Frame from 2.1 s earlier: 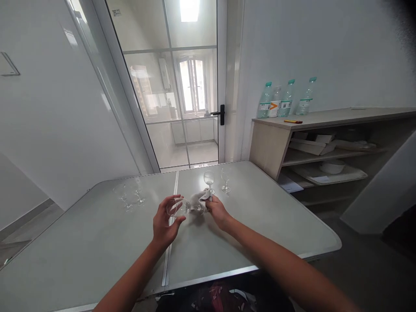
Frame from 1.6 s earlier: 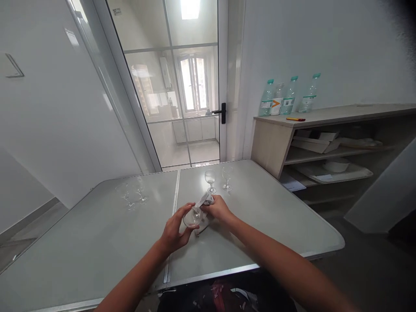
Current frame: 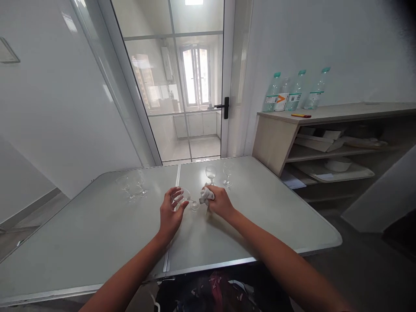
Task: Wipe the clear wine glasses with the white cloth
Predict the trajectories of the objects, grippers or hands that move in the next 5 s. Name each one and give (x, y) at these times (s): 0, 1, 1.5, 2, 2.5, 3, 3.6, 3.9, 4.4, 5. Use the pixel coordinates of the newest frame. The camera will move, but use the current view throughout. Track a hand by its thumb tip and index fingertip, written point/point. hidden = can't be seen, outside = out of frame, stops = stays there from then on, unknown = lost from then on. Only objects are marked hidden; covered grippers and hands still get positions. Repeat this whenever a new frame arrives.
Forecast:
white cloth: (206, 195) (207, 211) (224, 202) (233, 188) (230, 189) (217, 197) (200, 212) (206, 206) (204, 191) (200, 198)
clear wine glass: (184, 201) (214, 192) (235, 186) (247, 175) (244, 172) stops
clear wine glass: (140, 182) (140, 182) (140, 182) (140, 182) (140, 182) (142, 181) (170, 181) (172, 190) (189, 196) (194, 201)
left hand: (187, 201)/(178, 189) (189, 199)/(183, 190) (187, 198)/(183, 194) (187, 198)/(184, 195) (169, 193)/(170, 188) (151, 182)/(139, 175) (166, 177)/(165, 180) (167, 183)/(174, 183) (194, 200)/(190, 188) (196, 206)/(197, 193)
right hand: (209, 201)/(203, 199) (211, 212)/(209, 208) (229, 202)/(230, 193) (235, 191)/(237, 185) (232, 193)/(232, 192) (223, 200)/(221, 199) (207, 216)/(191, 207) (207, 203)/(202, 193) (210, 195)/(209, 194) (200, 204)/(202, 197)

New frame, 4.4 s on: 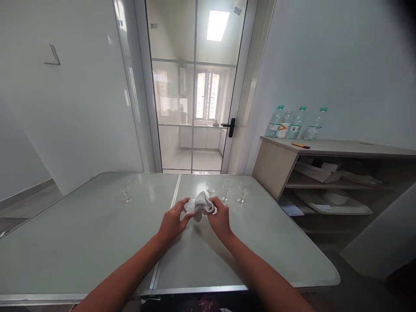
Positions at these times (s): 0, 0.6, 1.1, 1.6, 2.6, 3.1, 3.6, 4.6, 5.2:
white cloth: (203, 205) (198, 211) (200, 214) (200, 214) (200, 214) (199, 215) (200, 216) (223, 197) (206, 231)
clear wine glass: (188, 208) (193, 213) (196, 215) (194, 215) (196, 217) (194, 218) (190, 225) (200, 209) (198, 229)
left hand: (192, 213)/(190, 200) (193, 220)/(195, 206) (194, 223)/(195, 209) (196, 216)/(196, 211) (195, 222)/(196, 210) (195, 215)/(196, 221) (193, 211)/(193, 226) (193, 212)/(191, 220) (198, 232)/(195, 234)
right hand: (208, 210)/(207, 208) (198, 217)/(201, 211) (204, 202)/(205, 209) (200, 213)/(203, 217) (202, 203)/(205, 210) (200, 212)/(202, 216) (199, 213)/(201, 214) (229, 194)/(227, 198) (199, 221)/(207, 226)

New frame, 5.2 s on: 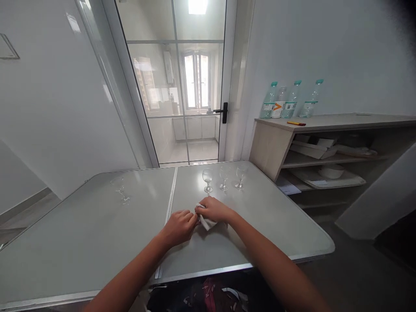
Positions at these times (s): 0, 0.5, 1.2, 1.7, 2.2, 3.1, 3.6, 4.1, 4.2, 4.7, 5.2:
white cloth: (205, 219) (196, 212) (196, 210) (196, 218) (194, 219) (194, 209) (197, 204) (199, 223) (201, 219) (196, 217) (199, 214)
clear wine glass: (197, 218) (191, 198) (194, 200) (187, 201) (185, 204) (186, 204) (182, 200) (193, 209) (190, 208) stops
left hand: (198, 221)/(195, 223) (190, 204)/(187, 208) (193, 211)/(197, 215) (188, 200)/(185, 191) (185, 200)/(185, 194) (190, 209)/(184, 192) (187, 203)/(180, 189) (196, 217)/(192, 199) (195, 215)/(190, 197) (193, 210)/(187, 193) (195, 213)/(190, 196)
right hand: (197, 210)/(205, 215) (202, 189)/(195, 195) (191, 202)/(189, 199) (193, 200)/(194, 209) (188, 214)/(192, 215) (195, 199)/(190, 201) (201, 196)/(197, 193) (196, 204)/(199, 203) (197, 202)/(199, 201) stops

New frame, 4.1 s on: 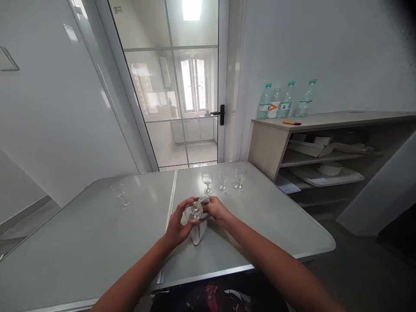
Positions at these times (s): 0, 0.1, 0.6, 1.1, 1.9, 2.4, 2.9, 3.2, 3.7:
white cloth: (200, 225) (202, 222) (197, 220) (200, 217) (209, 193) (196, 207) (203, 225) (209, 221) hidden
clear wine glass: (193, 211) (190, 211) (187, 210) (188, 211) (188, 203) (188, 207) (196, 206) (203, 202) hidden
left hand: (197, 220)/(192, 201) (196, 218)/(190, 200) (194, 213)/(187, 196) (196, 216)/(190, 199) (193, 209)/(186, 194) (193, 211)/(191, 197) (198, 211)/(194, 199) (180, 199)/(174, 190) (126, 194)/(98, 198)
right hand: (196, 206)/(199, 205) (198, 205)/(200, 204) (199, 208)/(197, 205) (200, 206)/(200, 204) (211, 188)/(208, 187) (200, 209)/(196, 205) (194, 220)/(196, 222) (205, 214)/(206, 215) unknown

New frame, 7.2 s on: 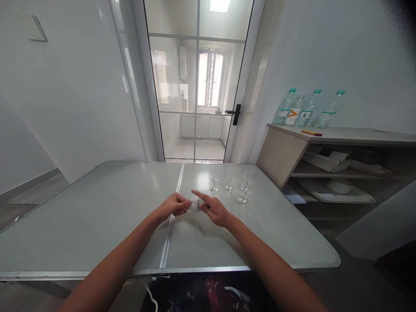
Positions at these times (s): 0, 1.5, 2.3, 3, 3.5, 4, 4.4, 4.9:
white cloth: (196, 205) (193, 203) (191, 187) (203, 196) (193, 206) (195, 217) (192, 212) (199, 219)
clear wine glass: (187, 208) (191, 202) (190, 197) (200, 197) (190, 196) (189, 196) (188, 196) (191, 200)
left hand: (192, 203)/(184, 214) (191, 207)/(192, 197) (191, 194)/(190, 201) (197, 199)/(194, 201) (194, 197)/(189, 194) (192, 197)/(191, 189) (189, 196)/(188, 186) (183, 197)/(190, 188)
right hand: (200, 205)/(193, 190) (195, 207)/(189, 200) (193, 205)/(183, 195) (213, 185)/(202, 185) (199, 195)/(191, 194) (189, 207)/(191, 207) (190, 210)/(190, 208) (195, 208)/(194, 210)

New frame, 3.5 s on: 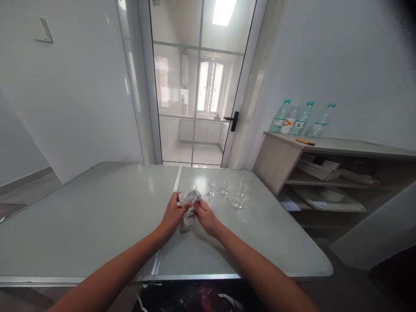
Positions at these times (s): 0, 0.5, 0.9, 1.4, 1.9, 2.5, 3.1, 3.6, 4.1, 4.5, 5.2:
white cloth: (189, 211) (190, 222) (188, 217) (195, 224) (185, 216) (192, 214) (197, 200) (195, 215) (201, 202) (190, 199) (188, 198)
clear wine glass: (187, 200) (186, 200) (184, 200) (187, 204) (179, 198) (179, 194) (171, 192) (183, 195) (180, 192) (183, 202) (182, 200)
left hand: (190, 202)/(185, 198) (188, 201)/(187, 193) (185, 200)/(185, 190) (179, 201)/(187, 192) (174, 193)/(181, 187) (172, 188)/(179, 185) (169, 191)/(168, 181) (186, 201)/(182, 186) (186, 200)/(180, 185) (194, 205)/(191, 196) (192, 204)/(190, 193)
right hand: (195, 200)/(187, 199) (185, 211)/(187, 212) (185, 215)/(186, 213) (190, 213)/(190, 215) (189, 225)/(190, 222) (198, 209)/(192, 211) (197, 199)/(197, 203) (191, 207)/(193, 210) (199, 200)/(199, 200) (191, 207)/(192, 186) (188, 207)/(191, 186)

